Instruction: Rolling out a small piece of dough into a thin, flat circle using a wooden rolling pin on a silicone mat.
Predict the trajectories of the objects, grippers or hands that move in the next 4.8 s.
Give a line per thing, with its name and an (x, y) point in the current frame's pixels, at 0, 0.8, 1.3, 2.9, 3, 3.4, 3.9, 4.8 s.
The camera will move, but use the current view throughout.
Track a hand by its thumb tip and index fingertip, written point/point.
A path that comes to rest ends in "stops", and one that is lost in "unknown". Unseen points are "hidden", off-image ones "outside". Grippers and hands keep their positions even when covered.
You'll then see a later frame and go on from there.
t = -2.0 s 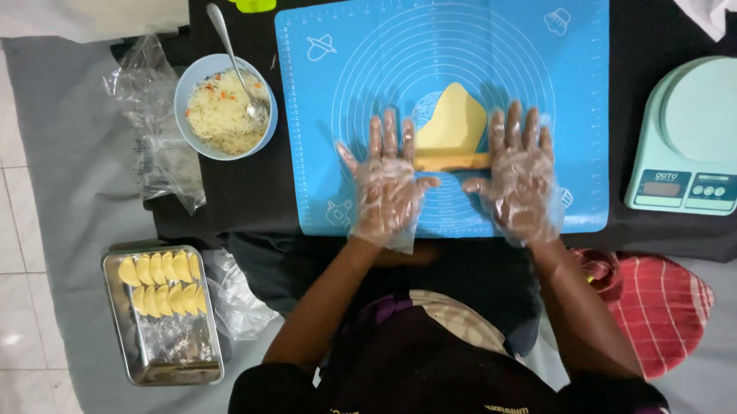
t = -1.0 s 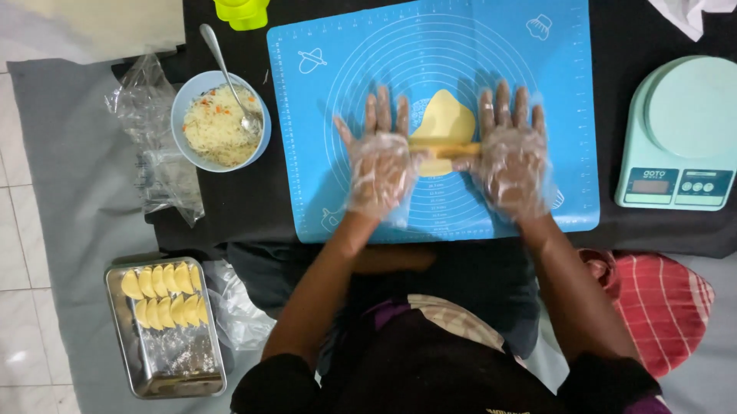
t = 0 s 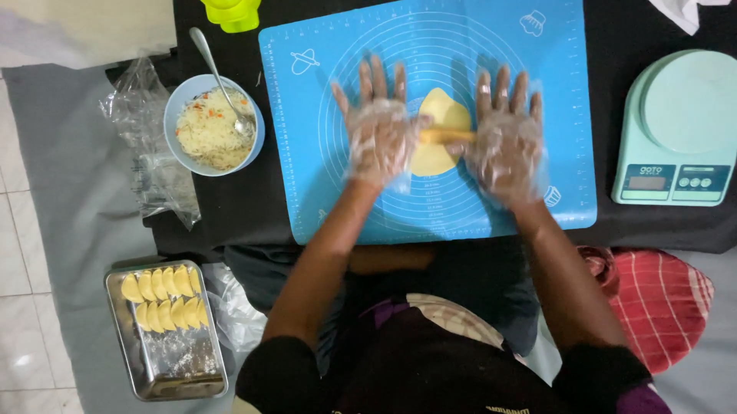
wooden rolling pin: (444, 136) (442, 93) (440, 99) (437, 126) (435, 114) (443, 109) (437, 138) (441, 138)
left hand: (439, 113)/(398, 57) (426, 17)/outside (439, 57)/outside (361, 160)/(378, 118) (376, 137)/(395, 105) (431, 98)/(407, 44) (434, 158)/(417, 92) (434, 132)/(418, 81)
right hand: (442, 147)/(487, 68) (449, 43)/outside (443, 65)/outside (479, 142)/(482, 110) (476, 131)/(480, 100) (454, 76)/(467, 38) (442, 177)/(466, 95) (440, 143)/(498, 75)

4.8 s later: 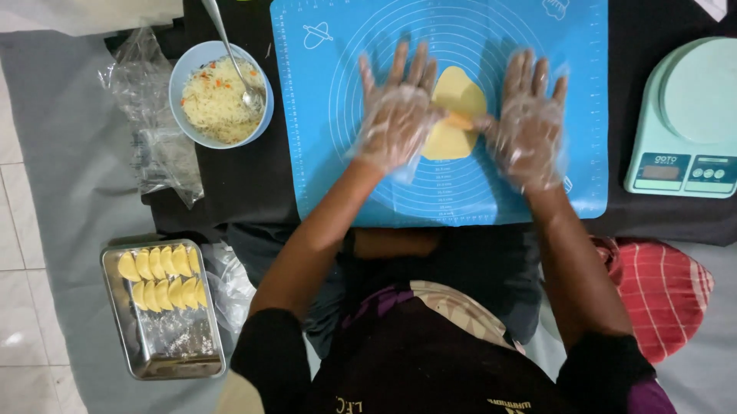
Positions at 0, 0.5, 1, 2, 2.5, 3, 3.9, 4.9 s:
wooden rolling pin: (456, 121) (448, 139) (459, 126) (450, 136) (452, 137) (447, 152) (448, 163) (446, 162)
left hand: (449, 114)/(434, 61) (426, 151)/(428, 102) (450, 120)/(438, 65) (445, 138)/(428, 74) (433, 132)/(412, 77) (435, 152)/(410, 97) (428, 181)/(406, 119) (425, 175)/(402, 116)
right hand: (456, 125)/(518, 57) (453, 179)/(488, 99) (460, 141)/(516, 66) (447, 161)/(499, 88) (454, 159)/(489, 77) (445, 184)/(488, 104) (435, 202)/(472, 125) (432, 201)/(467, 121)

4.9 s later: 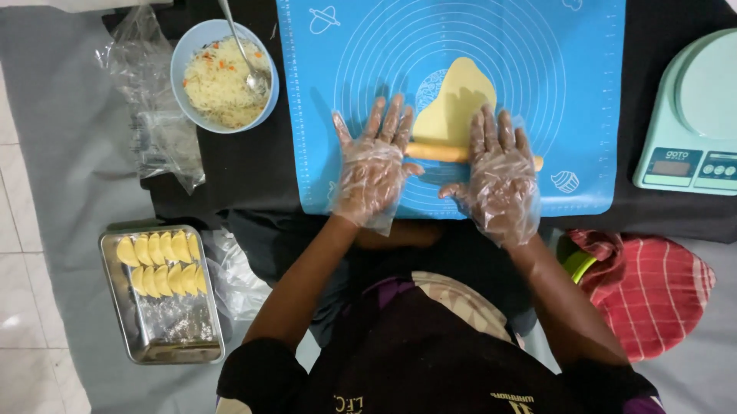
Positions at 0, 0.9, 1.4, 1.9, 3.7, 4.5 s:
wooden rolling pin: (454, 154) (453, 141) (451, 143) (449, 130) (463, 141) (466, 131)
left hand: (431, 167)/(410, 106) (433, 131)/(403, 67) (431, 126)/(393, 73) (428, 101)/(399, 41) (462, 113)/(434, 54) (460, 122)/(424, 53)
right hand: (439, 194)/(477, 113) (428, 168)/(471, 84) (424, 177)/(467, 90) (411, 146)/(456, 64) (486, 114)/(503, 71) (453, 133)/(504, 67)

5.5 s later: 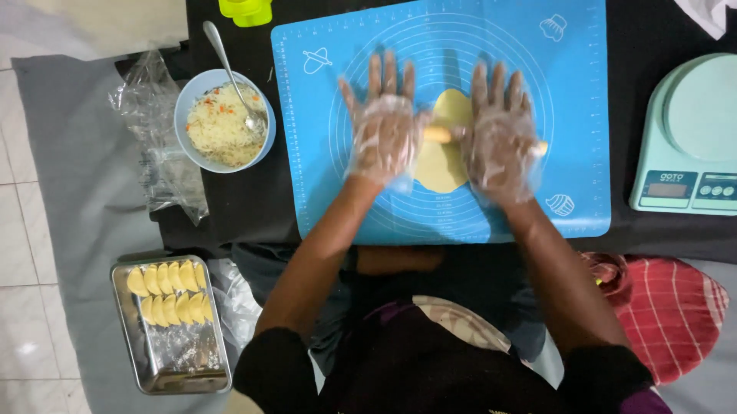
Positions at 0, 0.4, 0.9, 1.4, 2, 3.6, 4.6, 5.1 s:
wooden rolling pin: (457, 137) (455, 123) (453, 121) (455, 122) (458, 127) (460, 161) (455, 188) (452, 202)
left hand: (437, 106)/(409, 55) (438, 90)/(403, 37) (435, 84)/(400, 31) (443, 94)/(400, 36) (442, 109)/(395, 49) (427, 176)/(407, 118) (412, 220)/(405, 176) (390, 215)/(389, 177)
right hand: (453, 124)/(485, 65) (441, 95)/(479, 36) (452, 94)/(482, 37) (443, 115)/(485, 47) (437, 143)/(479, 63) (437, 212)/(481, 135) (454, 241)/(469, 188) (477, 188)/(484, 195)

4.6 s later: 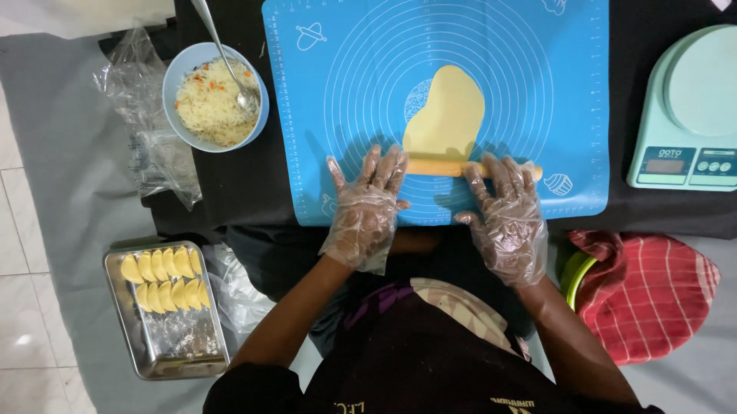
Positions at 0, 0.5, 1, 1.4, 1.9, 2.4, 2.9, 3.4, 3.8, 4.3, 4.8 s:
wooden rolling pin: (454, 168) (451, 181) (455, 96) (460, 99) (461, 143) (461, 100) (463, 151) (456, 108) (462, 145) (459, 132) (462, 148)
left hand: (410, 202)/(403, 157) (388, 197)/(387, 157) (393, 97)/(402, 87) (442, 86)/(411, 33) (449, 176)/(424, 115) (448, 78)/(410, 22) (457, 188)/(428, 125) (447, 85)/(411, 29) (459, 175)/(427, 108) (454, 126)/(418, 65) (463, 185)/(426, 108)
right hand: (454, 221)/(468, 166) (477, 166)/(484, 173) (482, 71)/(490, 54) (457, 66)/outside (463, 169)/(484, 84) (454, 74)/outside (467, 177)/(490, 92) (459, 79)/outside (459, 167)/(489, 82) (461, 120)/(496, 36) (455, 162)/(487, 79)

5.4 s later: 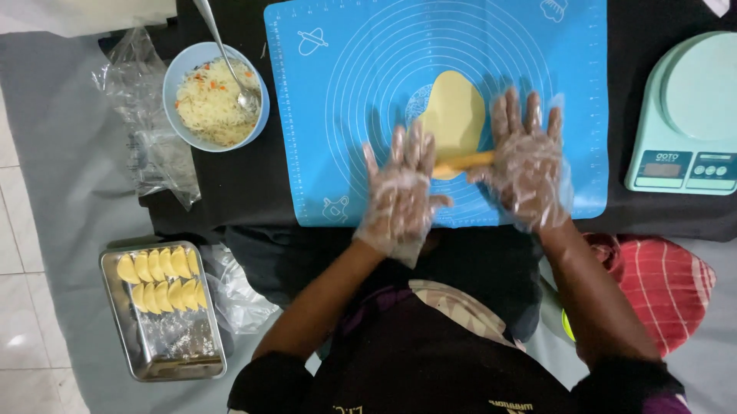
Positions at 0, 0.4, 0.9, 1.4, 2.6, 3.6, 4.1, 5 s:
wooden rolling pin: (465, 162) (454, 122) (457, 175) (459, 99) (453, 93) (462, 70) (456, 128) (440, 174)
left hand: (463, 196)/(429, 127) (441, 89)/(409, 28) (454, 209)/(421, 142) (464, 35)/outside (464, 35)/outside (462, 18)/outside (447, 127)/(418, 62) (406, 197)/(396, 155)
right hand: (453, 180)/(496, 95) (444, 93)/(489, 4) (449, 209)/(492, 123) (468, 59)/outside (460, 53)/outside (465, 15)/outside (435, 145)/(484, 78) (454, 206)/(471, 163)

